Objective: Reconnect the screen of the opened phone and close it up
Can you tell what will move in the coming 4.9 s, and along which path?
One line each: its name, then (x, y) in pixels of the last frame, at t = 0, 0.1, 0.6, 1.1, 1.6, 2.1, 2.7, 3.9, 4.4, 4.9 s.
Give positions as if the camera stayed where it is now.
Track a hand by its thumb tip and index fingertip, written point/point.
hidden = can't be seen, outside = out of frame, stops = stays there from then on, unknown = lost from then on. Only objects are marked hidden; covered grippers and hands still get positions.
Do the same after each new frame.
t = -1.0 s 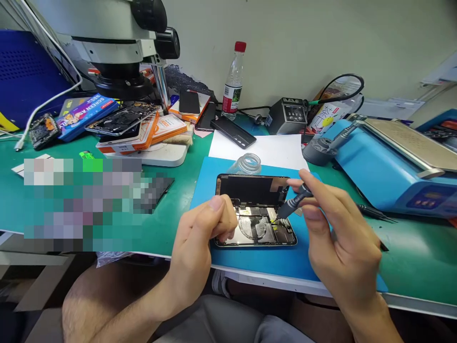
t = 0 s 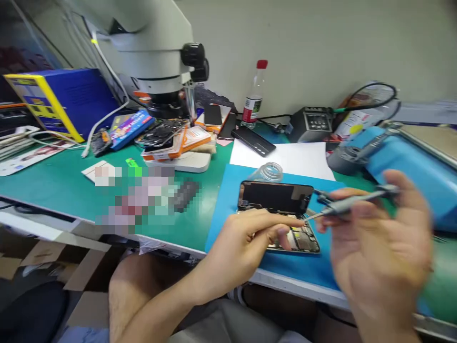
gray precision screwdriver: (351, 203) (331, 214) (331, 215) (329, 215) (328, 215) (326, 216) (326, 216) (328, 221) (351, 215) (334, 210)
left hand: (287, 225)/(311, 226) (292, 231)/(313, 225) (294, 237)/(313, 224) (296, 241)/(315, 224) (298, 242)/(317, 224) (299, 243)/(322, 235) (300, 245)/(325, 248) (304, 257)/(325, 253) (302, 245)/(302, 243) (298, 245)/(300, 235)
right hand: (348, 206)/(378, 172) (343, 206)/(363, 173) (337, 213)/(355, 182) (336, 211)/(345, 182) (335, 211)/(343, 184) (338, 208)/(339, 182) (337, 211)/(339, 183) (339, 211)/(338, 185) (336, 218)/(378, 184) (316, 217)/(341, 182)

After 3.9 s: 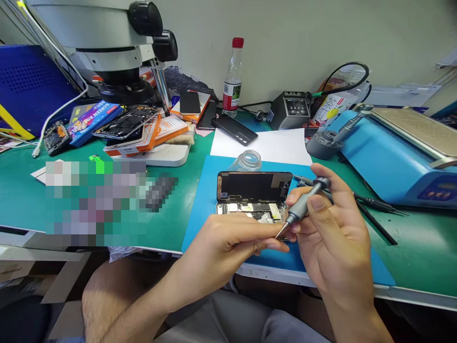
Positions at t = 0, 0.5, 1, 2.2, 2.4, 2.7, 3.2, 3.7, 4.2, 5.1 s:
smartphone with black screen: (254, 205) (254, 205) (254, 205) (254, 205) (254, 205) (254, 205) (254, 205) (259, 213) (258, 224) (255, 221)
gray precision screwdriver: (302, 205) (324, 196) (308, 193) (308, 196) (345, 196) (344, 189) (316, 185) (319, 187) (310, 186) (310, 186)
left hand: (279, 244)/(299, 237) (278, 231)/(280, 229) (276, 231)/(278, 220) (264, 222)/(268, 259) (283, 240)/(283, 266) (283, 241)/(280, 263) (222, 201)/(234, 205) (231, 176)/(222, 197) (231, 233)/(235, 210) (235, 238)/(241, 203)
right hand: (313, 194)/(313, 166) (311, 201)/(350, 163) (293, 202)/(316, 164) (305, 202)/(319, 168) (338, 198)/(380, 163) (327, 185)/(346, 156) (309, 197)/(299, 189) (318, 195)/(307, 182) (324, 203)/(309, 189) (292, 217)/(283, 198)

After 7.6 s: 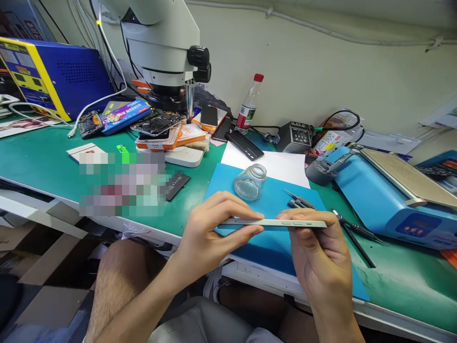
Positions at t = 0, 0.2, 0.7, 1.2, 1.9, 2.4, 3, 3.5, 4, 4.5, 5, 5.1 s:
smartphone with black screen: (271, 224) (280, 221) (262, 220) (266, 196) (276, 222) (262, 225) (262, 226) (267, 233) (266, 235) (268, 226) (277, 241) (279, 243)
left hand: (263, 228)/(263, 219) (264, 230)/(263, 216) (252, 212)/(251, 203) (253, 207)/(260, 186) (256, 227)/(260, 220) (256, 228)/(258, 222) (255, 228)/(256, 224) (250, 228)/(253, 227) (246, 228)/(253, 230) (248, 225)/(244, 218) (246, 232)/(243, 227) (246, 237)/(244, 228)
right hand: (301, 223)/(296, 223) (311, 223)/(308, 221) (295, 215)/(296, 206) (269, 220)/(264, 217) (291, 225)/(302, 219) (271, 228)/(266, 222) (270, 232)/(268, 222) (277, 241)/(275, 233) (278, 245)/(275, 233) (304, 240)/(301, 227) (292, 243)/(291, 230) (292, 246)/(290, 233)

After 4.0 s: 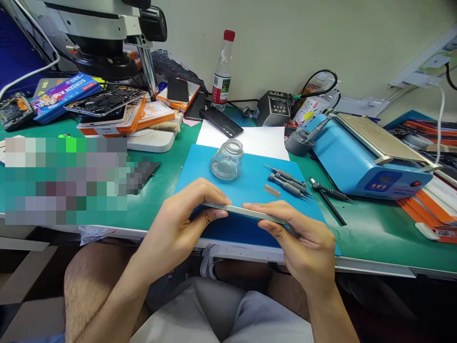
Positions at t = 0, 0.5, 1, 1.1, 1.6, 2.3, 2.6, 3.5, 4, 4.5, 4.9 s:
smartphone with black screen: (243, 212) (244, 202) (253, 217) (254, 219) (240, 213) (227, 191) (228, 196) (242, 208) (246, 195) (243, 201) (246, 195)
left hand: (221, 207)/(227, 209) (221, 204)/(216, 197) (214, 214)/(212, 208) (214, 219)/(212, 209) (204, 213)/(219, 202) (210, 192)/(204, 178) (203, 183)/(191, 185) (210, 191)/(203, 195) (221, 209)/(212, 161) (217, 197)/(215, 192) (226, 199)/(221, 182)
right hand: (257, 220)/(252, 209) (283, 210)/(279, 198) (271, 215)/(269, 202) (271, 218)/(269, 206) (272, 216)/(265, 208) (239, 195)/(253, 147) (256, 205)/(252, 196) (263, 216)/(311, 178) (275, 174)/(269, 174) (270, 175)/(243, 188) (274, 174)/(252, 175)

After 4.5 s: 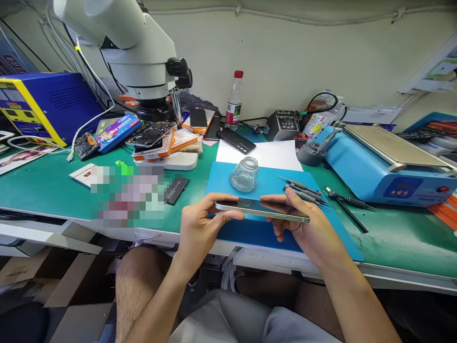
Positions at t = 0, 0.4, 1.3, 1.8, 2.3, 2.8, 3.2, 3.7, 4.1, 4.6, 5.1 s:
smartphone with black screen: (262, 210) (264, 205) (246, 201) (251, 203) (253, 203) (245, 213) (248, 213) (256, 216) (258, 215) (250, 212) (250, 212)
left hand: (241, 207)/(238, 203) (248, 208)/(243, 194) (233, 201)/(238, 194) (225, 204)/(229, 194) (229, 205)/(229, 193) (227, 210)/(228, 194) (236, 226)/(238, 198) (243, 227)/(236, 192) (242, 226)/(229, 192) (247, 229)/(229, 193) (249, 230)/(230, 195)
right hand: (283, 188)/(261, 200) (286, 187)/(267, 188) (267, 207)/(263, 193) (272, 203)/(275, 185) (274, 202)/(272, 190) (300, 197)/(289, 184) (294, 200)/(290, 197) (289, 199)/(287, 198) (288, 199)/(289, 202) (243, 188)/(235, 191) (238, 190)/(234, 194)

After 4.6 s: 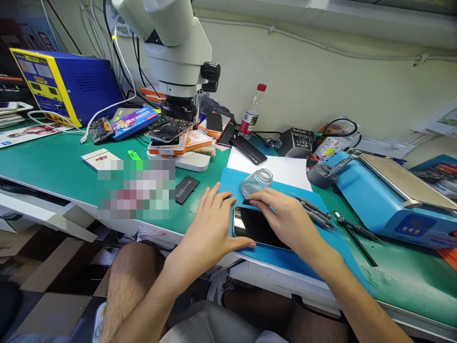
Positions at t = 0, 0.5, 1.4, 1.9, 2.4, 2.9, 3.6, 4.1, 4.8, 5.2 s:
left hand: (253, 243)/(239, 202) (256, 245)/(239, 205) (258, 245)/(239, 203) (255, 245)/(236, 207) (257, 241)/(244, 192) (259, 240)/(246, 204) (260, 238)/(246, 203) (259, 239)/(246, 203) (258, 233)/(244, 201) (260, 234)/(244, 200)

